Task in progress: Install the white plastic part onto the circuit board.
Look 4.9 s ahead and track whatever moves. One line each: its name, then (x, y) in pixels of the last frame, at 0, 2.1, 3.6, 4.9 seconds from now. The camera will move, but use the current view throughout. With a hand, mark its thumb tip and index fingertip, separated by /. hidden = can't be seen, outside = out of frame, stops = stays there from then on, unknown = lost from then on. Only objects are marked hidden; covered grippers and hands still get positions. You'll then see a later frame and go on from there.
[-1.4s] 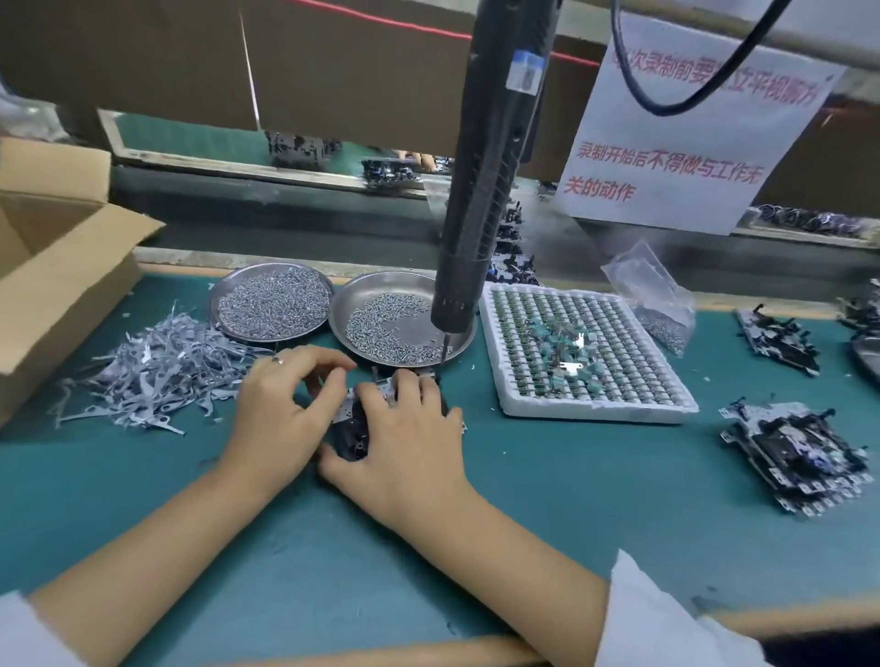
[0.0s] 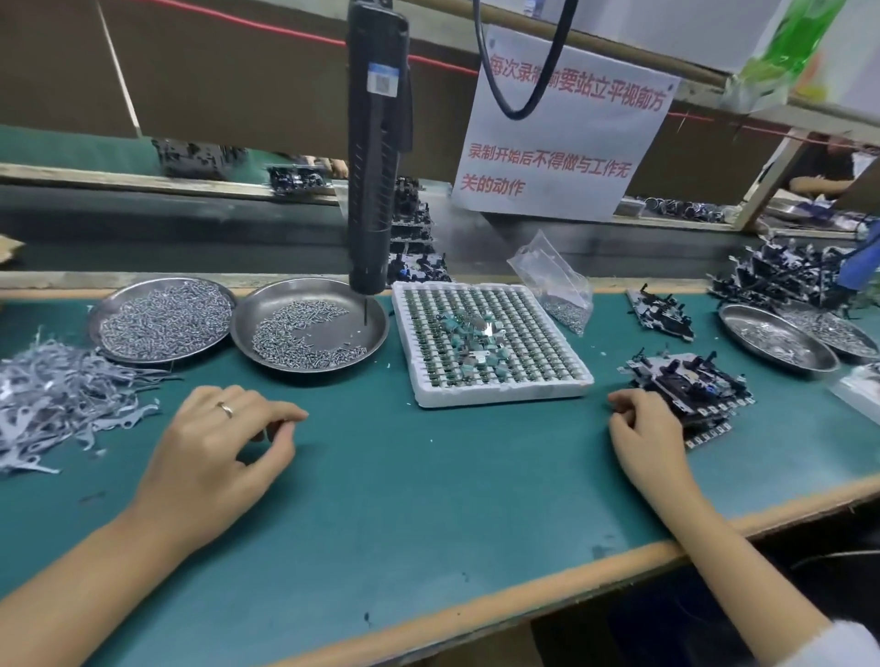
black and silver mechanism board: hidden (289, 199) (284, 426) (284, 426)
white plastic lever: hidden hidden (278, 366) (275, 431)
left hand: (293, 416)/(297, 419) (284, 196)/(274, 199) (278, 364)/(295, 343) (276, 438)/(274, 408)
right hand: (624, 418)/(612, 399) (319, 366)/(294, 352) (288, 387)/(280, 365) (290, 443)/(283, 426)

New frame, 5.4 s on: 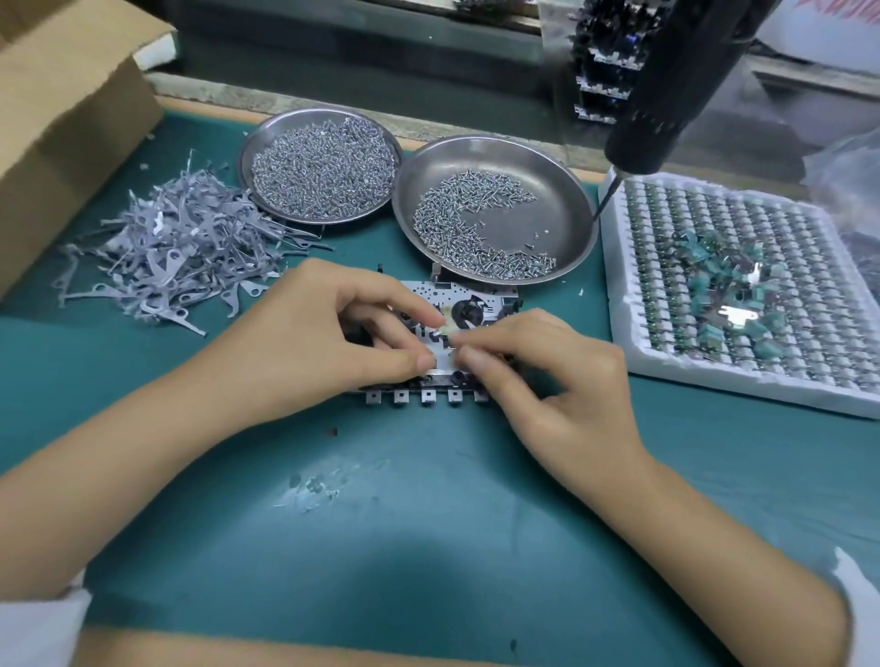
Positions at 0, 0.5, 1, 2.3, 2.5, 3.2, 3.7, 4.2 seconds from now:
left hand: (436, 364)/(448, 331) (392, 221)/(399, 207) (332, 177)/(329, 177) (458, 241)/(446, 212) (464, 241)/(447, 206) (482, 272)/(476, 226) (491, 260)/(491, 235) (449, 233)/(456, 201)
right hand: (469, 347)/(455, 332) (503, 307)/(484, 287) (500, 301)/(486, 279) (463, 232)/(470, 202) (458, 245)/(462, 212) (478, 271)/(468, 236) (549, 287)/(530, 257) (728, 326)/(708, 291)

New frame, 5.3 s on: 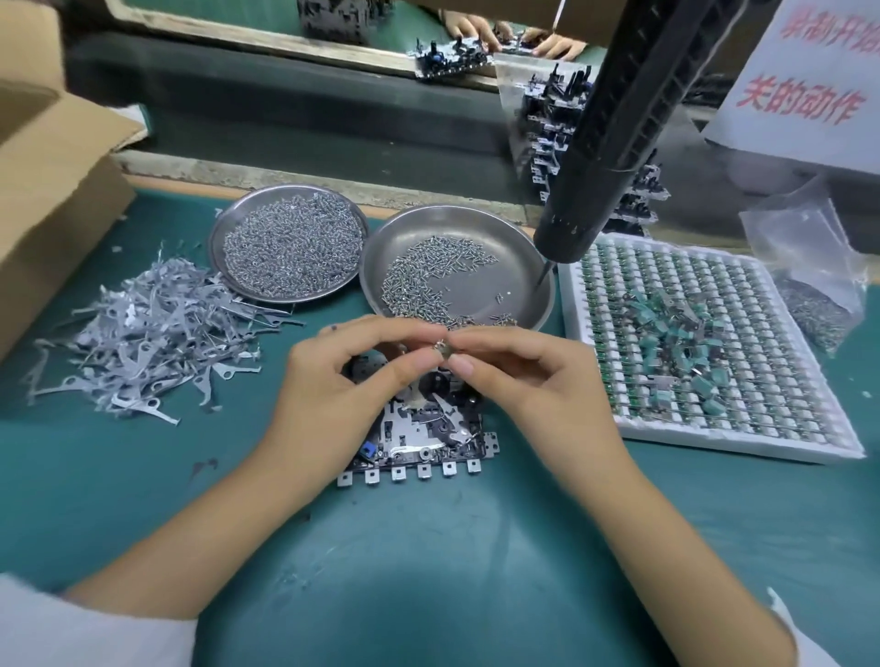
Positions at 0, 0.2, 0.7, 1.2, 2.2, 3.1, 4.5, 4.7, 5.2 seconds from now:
black electric screwdriver: (626, 124) (626, 124) (626, 124) (626, 124) (626, 124) (626, 124) (546, 228) (548, 224) (557, 225)
small green and metal component: (444, 349) (449, 349) (448, 351) (423, 358) (397, 441) (413, 444) hidden hidden hidden
left hand: (443, 352)/(452, 324) (439, 354)/(445, 324) (447, 361)/(451, 338) (444, 379)/(427, 307) (401, 464)/(420, 402) (417, 464)/(431, 427) (410, 462)/(415, 432) stops
right hand: (451, 362)/(446, 338) (450, 367)/(448, 335) (453, 363)/(449, 332) (445, 380)/(435, 348) (412, 454)/(399, 437) (616, 160)/(785, 80) (417, 281)/(450, 259) (418, 289)/(445, 261) unknown

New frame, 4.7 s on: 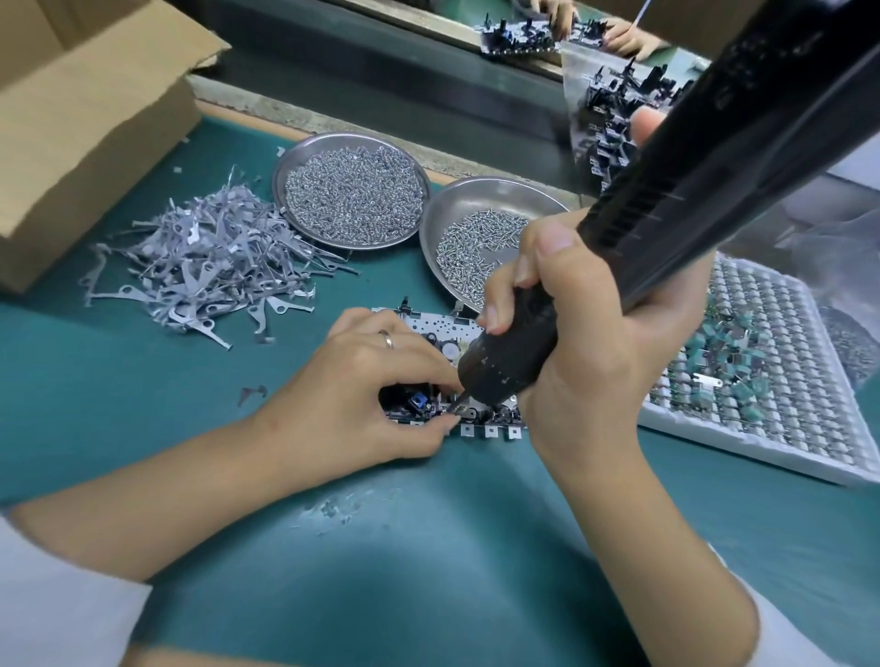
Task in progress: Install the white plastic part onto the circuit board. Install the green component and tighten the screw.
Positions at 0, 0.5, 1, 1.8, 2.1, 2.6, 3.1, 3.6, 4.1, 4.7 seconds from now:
black and silver mechanism board: (440, 373) (440, 373) (440, 373) (440, 373) (452, 368) (547, 480) outside outside stops
black electric screwdriver: (687, 183) (689, 187) (690, 190) (838, 1) stops
left hand: (463, 416)/(465, 390) (459, 420)/(462, 393) (459, 421)/(464, 392) (467, 421)/(473, 384) (437, 318)/(458, 309) (444, 328)/(465, 316) (446, 339)/(458, 324) (440, 311)/(452, 294) (629, 163)/(638, 121) (676, 107)/(660, 90)

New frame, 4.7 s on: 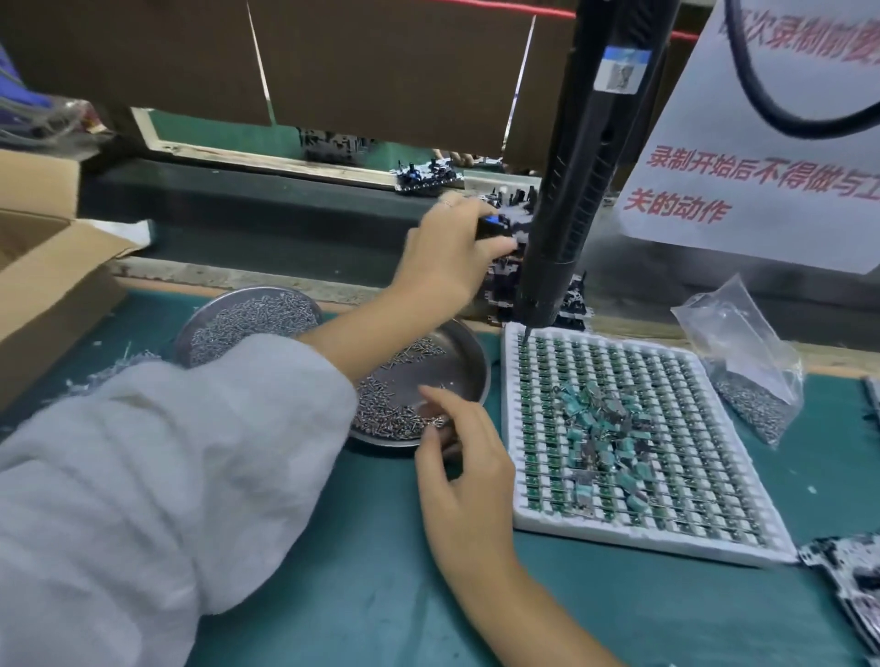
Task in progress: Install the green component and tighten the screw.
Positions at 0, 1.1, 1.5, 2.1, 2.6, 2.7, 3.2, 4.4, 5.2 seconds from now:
black and silver mechanism board: (506, 227) (318, 515) (319, 512) (335, 517) stops
white plastic lever: hidden hidden hidden (345, 499) (335, 524) (335, 527) (338, 538) (335, 543) (343, 537)
left hand: (507, 234)/(497, 221) (180, 480)/(171, 464) (139, 480)/(144, 504) (338, 499)/(346, 501) (318, 526)/(331, 529) (319, 527)/(329, 533) (328, 535)/(341, 539) (327, 543)/(325, 546) (330, 548)/(334, 540)
right hand: (429, 428)/(413, 388) (316, 578)/(307, 494) (319, 563)/(310, 492) (373, 503)/(361, 488) (372, 521)/(356, 509) (369, 526)/(353, 516) (364, 542)/(357, 520) (360, 533)/(363, 527) (376, 509)/(374, 521)

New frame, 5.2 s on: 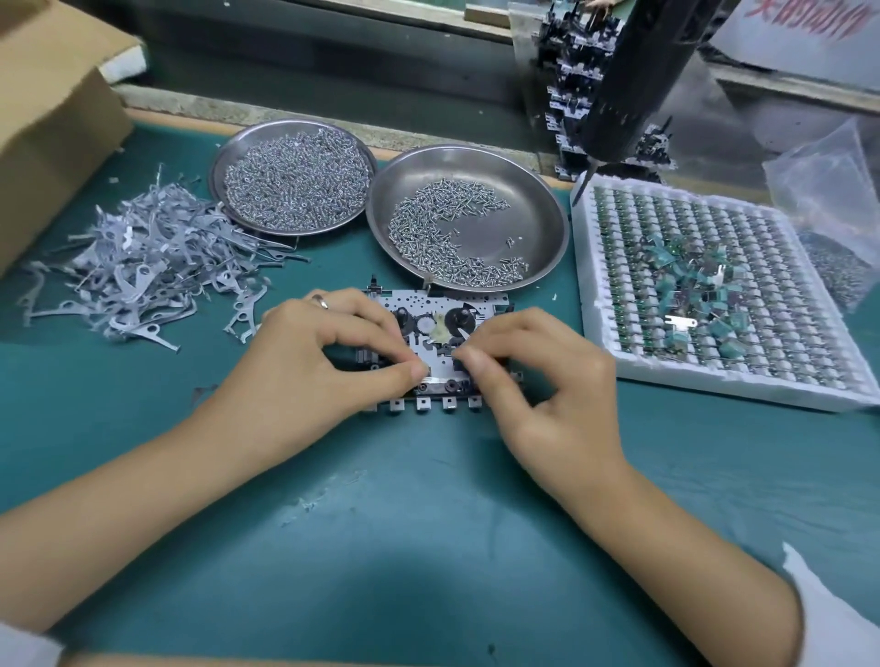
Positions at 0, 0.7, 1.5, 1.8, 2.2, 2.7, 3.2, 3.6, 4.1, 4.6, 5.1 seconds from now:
left hand: (437, 375)/(432, 372) (320, 199)/(330, 170) (297, 169)/(305, 156) (350, 165)/(360, 183) (442, 245)/(437, 217) (456, 258)/(451, 227) (464, 263)/(459, 209) (471, 268)/(462, 207) (481, 273)/(482, 231) (434, 226)/(442, 206) (445, 246)/(453, 227)
right hand: (467, 348)/(463, 361) (477, 327)/(469, 345) (493, 289)/(480, 295) (476, 263)/(486, 262) (475, 224)/(468, 231) (469, 239)/(474, 235) (469, 252)/(447, 256) (473, 257)/(445, 264) (477, 263)/(453, 270) (663, 295)/(674, 281) (678, 334)/(680, 305)

